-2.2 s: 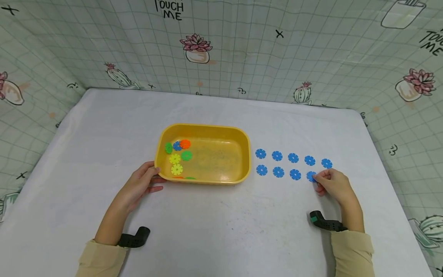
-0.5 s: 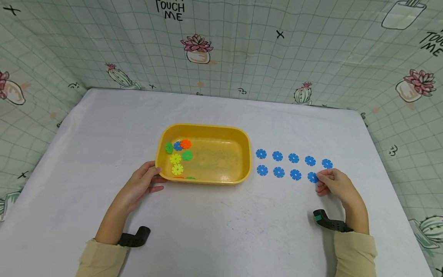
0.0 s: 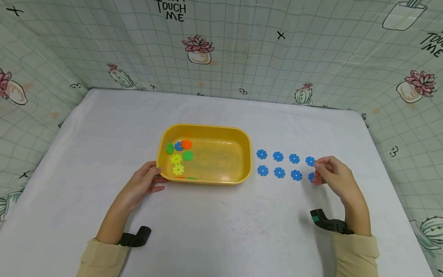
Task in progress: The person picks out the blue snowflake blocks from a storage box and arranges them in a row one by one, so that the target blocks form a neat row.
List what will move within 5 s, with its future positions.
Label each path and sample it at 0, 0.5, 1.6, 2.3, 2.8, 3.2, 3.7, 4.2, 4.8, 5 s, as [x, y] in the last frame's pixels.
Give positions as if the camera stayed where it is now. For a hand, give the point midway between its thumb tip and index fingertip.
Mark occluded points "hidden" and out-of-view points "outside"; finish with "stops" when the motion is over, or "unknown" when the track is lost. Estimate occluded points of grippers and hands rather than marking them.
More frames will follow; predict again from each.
right hand: [315, 163] [289, 154] [231, 139] [196, 137] [180, 144] [181, 146] [183, 147] stops

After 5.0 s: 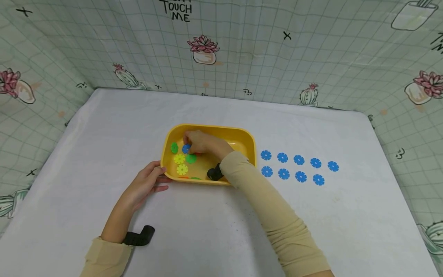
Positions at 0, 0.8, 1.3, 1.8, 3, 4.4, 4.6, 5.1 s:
blue snowflake block: [187, 148] [195, 143] [207, 138] [236, 144] [317, 162] [337, 183] stops
right hand: [189, 149] [200, 142] [214, 138] [243, 143] [324, 164] [340, 182] stops

